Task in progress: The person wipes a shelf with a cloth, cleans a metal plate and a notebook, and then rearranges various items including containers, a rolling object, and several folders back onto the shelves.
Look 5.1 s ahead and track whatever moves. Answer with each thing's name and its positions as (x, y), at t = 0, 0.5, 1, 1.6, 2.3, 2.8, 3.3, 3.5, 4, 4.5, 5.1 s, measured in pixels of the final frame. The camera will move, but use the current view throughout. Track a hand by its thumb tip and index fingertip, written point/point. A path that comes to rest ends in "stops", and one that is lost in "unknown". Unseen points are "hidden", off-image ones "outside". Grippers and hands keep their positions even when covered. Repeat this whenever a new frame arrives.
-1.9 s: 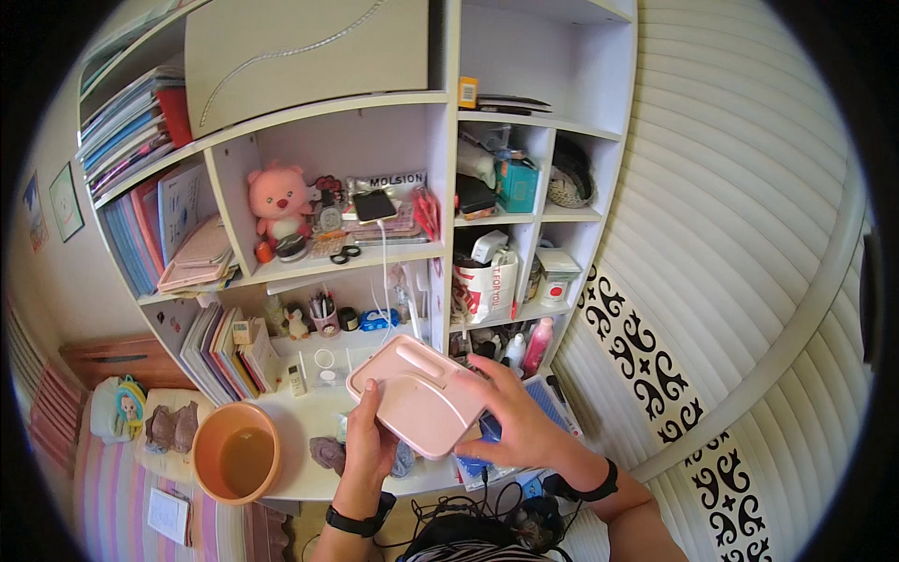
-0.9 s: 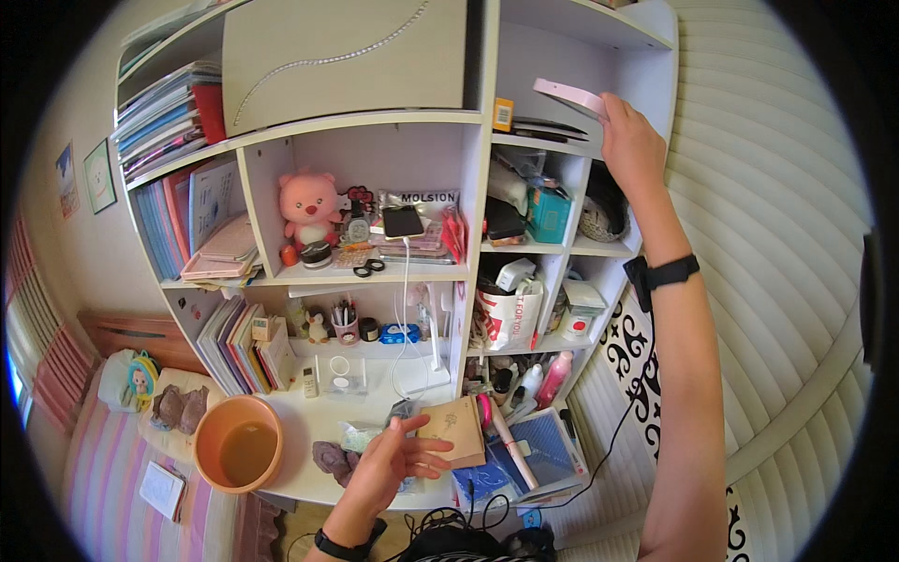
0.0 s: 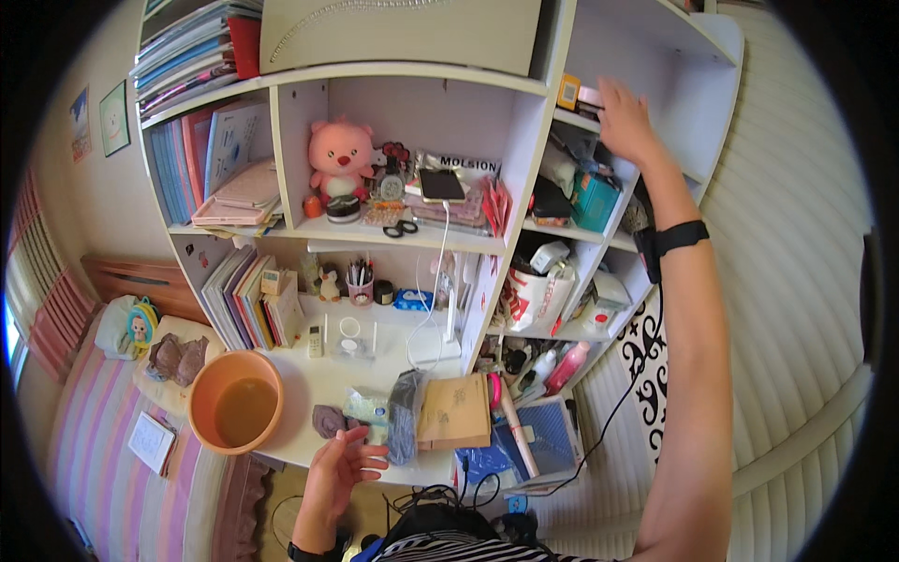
pink flat plastic case: (591, 97) hidden hidden hidden hidden hidden hidden hidden hidden hidden (612, 100)
paper scroll with red ribbon: (515, 429) (515, 429) (520, 421) (494, 415) (394, 451) (395, 452) (376, 464) (375, 471) (378, 473) (394, 458) (445, 430)
clear tube with black cap: hidden hidden hidden (520, 399) (520, 399) (520, 399) (520, 399) (509, 405) (522, 397) (554, 377) (445, 405)
left hand: (341, 444)/(371, 445) (322, 469)/(345, 473) (346, 481)/(363, 485) (413, 475)/(421, 473) (415, 481)/(418, 466) (409, 479)/(413, 468) (378, 483)/(382, 475) (378, 488)/(382, 482) (377, 489)/(381, 484) (393, 475)/(399, 467) (449, 452)/(457, 446)
right hand: (614, 122)/(608, 94) (609, 296)/(620, 268) (538, 462)/(545, 453) (521, 481)/(517, 471) (457, 498)/(444, 484) (457, 494)/(447, 481) (525, 412)/(526, 407) (511, 414)/(513, 408) (527, 405)/(529, 397) (585, 401)/(588, 392) (461, 462)/(474, 447)

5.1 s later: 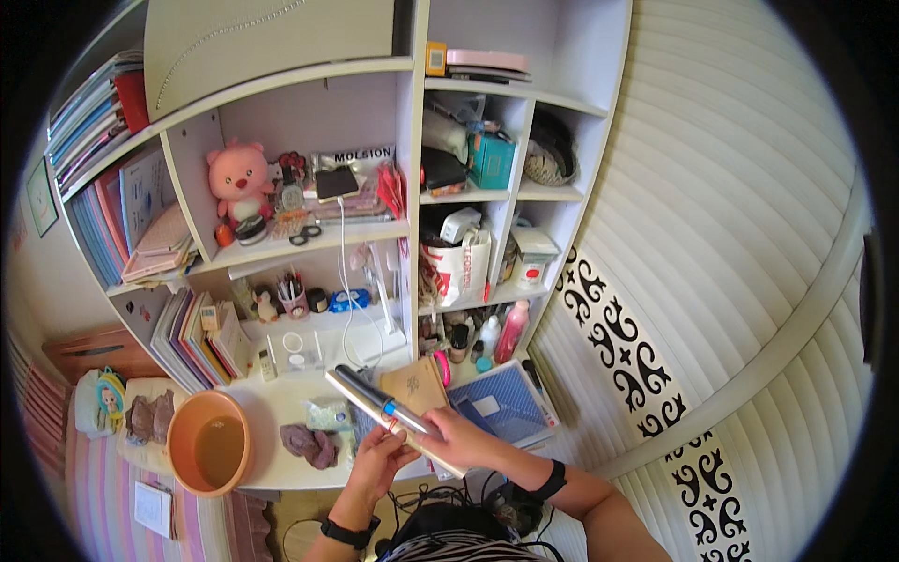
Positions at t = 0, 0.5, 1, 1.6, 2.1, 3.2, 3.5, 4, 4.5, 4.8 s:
paper scroll with red ribbon: (393, 426) (357, 444) (320, 398) (287, 407) (373, 394) (387, 382) stops
clear tube with black cap: (385, 402) (351, 419) (324, 377) (287, 396) (369, 378) (375, 388) stops
left hand: (403, 447)/(410, 439) (359, 469)/(368, 462) (301, 495)/(312, 487) (257, 559)/(267, 552) (253, 549)/(262, 544) (355, 455)/(361, 453) (349, 467)/(353, 463) (324, 475)/(330, 473) (336, 445)/(342, 443) (398, 296)/(398, 283)
right hand: (417, 455)/(428, 437) (388, 478)/(385, 454) (348, 429)/(352, 419) (315, 440)/(318, 421) (378, 426)/(386, 406) (550, 251)/(561, 226) (514, 68)/(535, 60) (502, 45)/(512, 67) (518, 43)/(529, 56) (521, 42)/(529, 51)

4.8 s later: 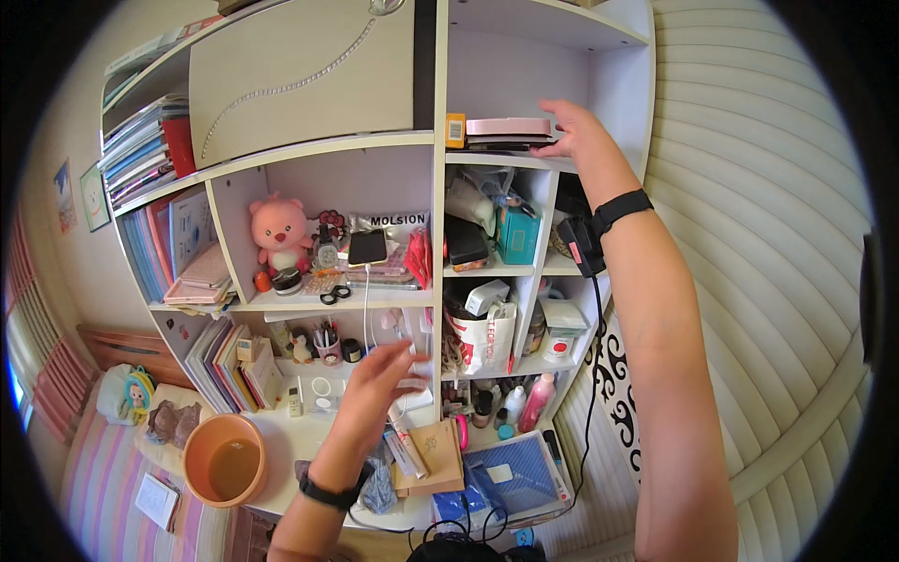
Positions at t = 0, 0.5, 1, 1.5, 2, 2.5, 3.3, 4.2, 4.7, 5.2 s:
pink flat plastic case: (508, 126) (504, 122) (493, 116) (492, 121) (482, 121) (497, 130) (523, 286) (324, 451) (322, 448) (318, 448)
thin black notebooks: (508, 142) (527, 138) (513, 134) (504, 137) (492, 138) (509, 151) (455, 399) (322, 484) (313, 474) (306, 477)
small yellow box: (455, 131) (455, 131) (455, 131) (463, 120) (456, 120) (463, 133) (406, 370) (289, 469) (291, 460) (292, 460)
left hand: (410, 371)/(415, 358) (489, 136)/(497, 162) (474, 134)/(484, 157) (461, 148)/(490, 166) (455, 146)/(484, 164) (443, 142)/(486, 171) (327, 299)/(426, 294) (288, 474)/(312, 471) (286, 464)/(301, 463) (288, 466)/(298, 470)
right hand: (542, 113)/(554, 121) (532, 113)/(540, 119) (506, 158)/(523, 107) (501, 168)/(493, 119) (507, 159)/(497, 132) (528, 174)/(522, 141) (531, 355)/(495, 311) (338, 488)/(322, 470) (325, 480)/(317, 464) (329, 492)/(327, 476)

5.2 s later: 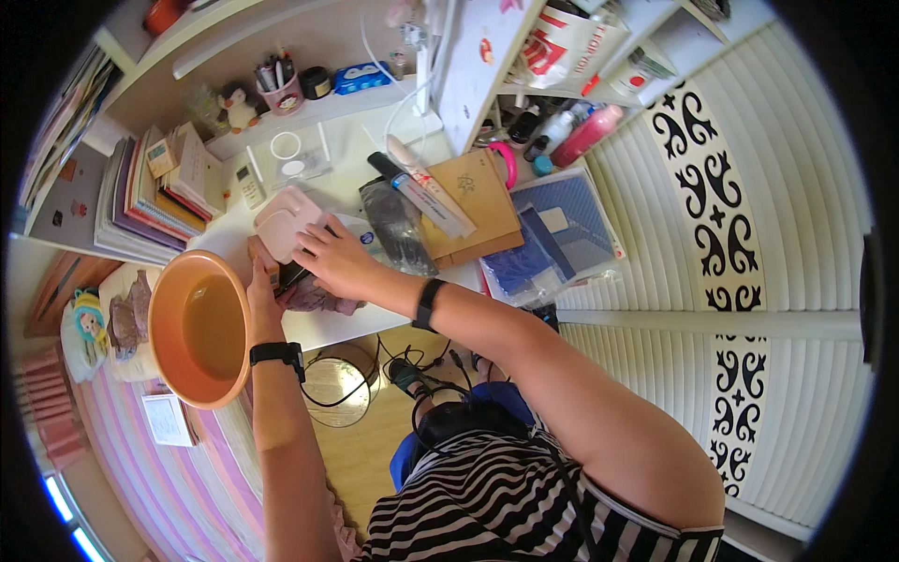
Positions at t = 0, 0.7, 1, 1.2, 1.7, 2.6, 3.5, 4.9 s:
thin black notebooks: (291, 273) (305, 249) stops
left hand: (261, 269)/(275, 266) (328, 306)/(316, 306) (412, 309)/(403, 307) (436, 290)/(433, 291) (492, 292)/(478, 294) (482, 288)/(477, 292) (480, 278)/(472, 286) (490, 299)/(484, 302)
right hand: (338, 287)/(329, 264) (514, 225)/(522, 220) (482, 229)/(488, 226) (484, 228)/(490, 222) (583, 294)/(585, 299) (595, 271)/(615, 268) (575, 264)/(570, 274) (582, 294)/(580, 292)

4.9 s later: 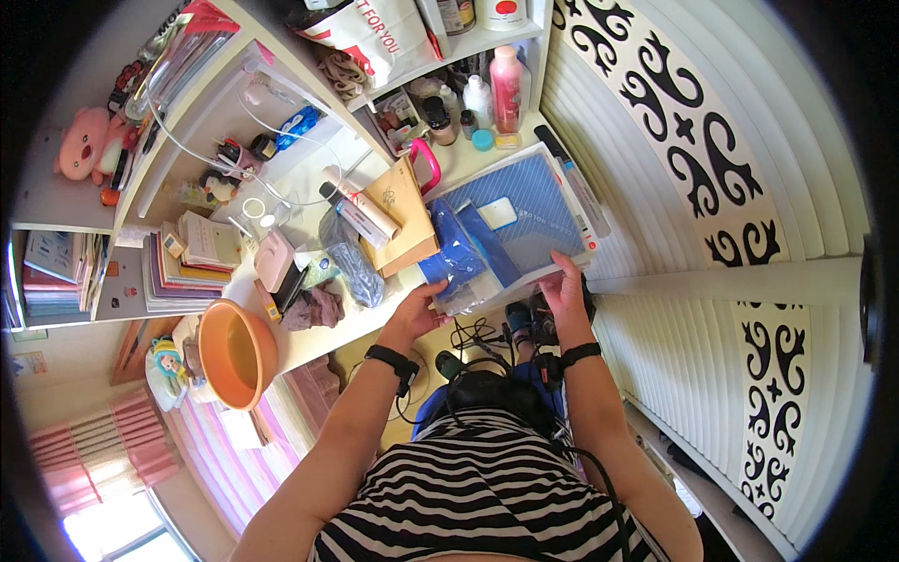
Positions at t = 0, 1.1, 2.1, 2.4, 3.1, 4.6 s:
stack of blue folders: (503, 229) (523, 243) (540, 230) (535, 198) hidden hidden
left hand: (446, 294)/(449, 297) (466, 316)/(474, 299) (481, 318)/(477, 283) (461, 326)/(451, 275) unknown
right hand: (557, 267)/(557, 265) (586, 289)/(585, 287) (631, 292)/(625, 269) (662, 278)/(653, 246) unknown

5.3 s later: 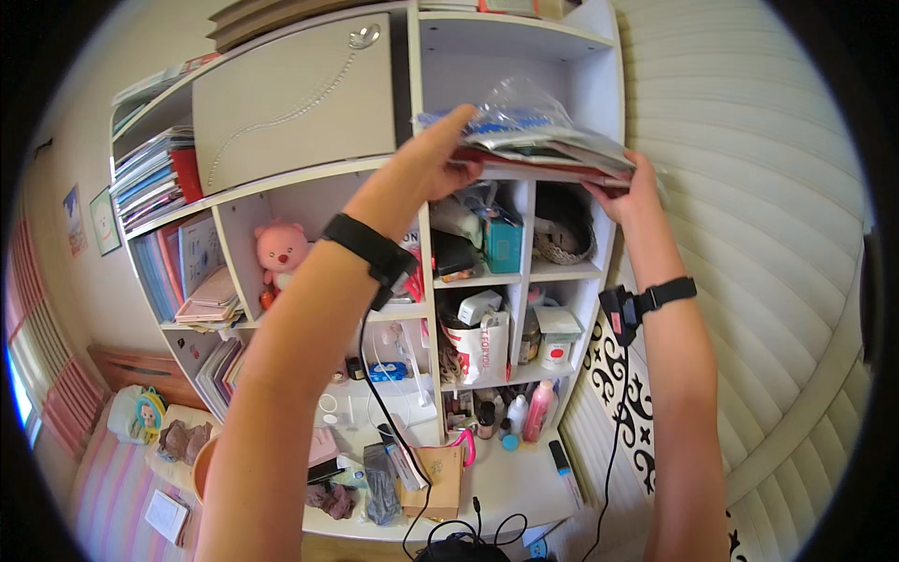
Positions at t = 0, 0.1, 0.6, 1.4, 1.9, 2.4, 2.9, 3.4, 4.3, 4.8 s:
stack of blue folders: (534, 143) (526, 137) (533, 147) (526, 147) (520, 144) (535, 165) (589, 331) (535, 474) (535, 507) (534, 498)
left hand: (463, 114)/(471, 139) (462, 119)/(461, 144) (485, 137)/(476, 160) (447, 120)/(458, 161) (435, 130)/(437, 153) (451, 150)/(455, 169) (410, 235)/(438, 259) (462, 499)/(447, 473) (486, 534)/(471, 521) (481, 520)/(469, 515)
right hand: (622, 151)/(605, 162) (621, 156)/(603, 165) (629, 162)/(607, 170) (621, 150)/(595, 156) (615, 146)/(594, 157) (635, 167)/(615, 174) (711, 289)/(693, 284) (628, 508)/(619, 495) (596, 534)/(588, 527) (587, 519)/(577, 517)

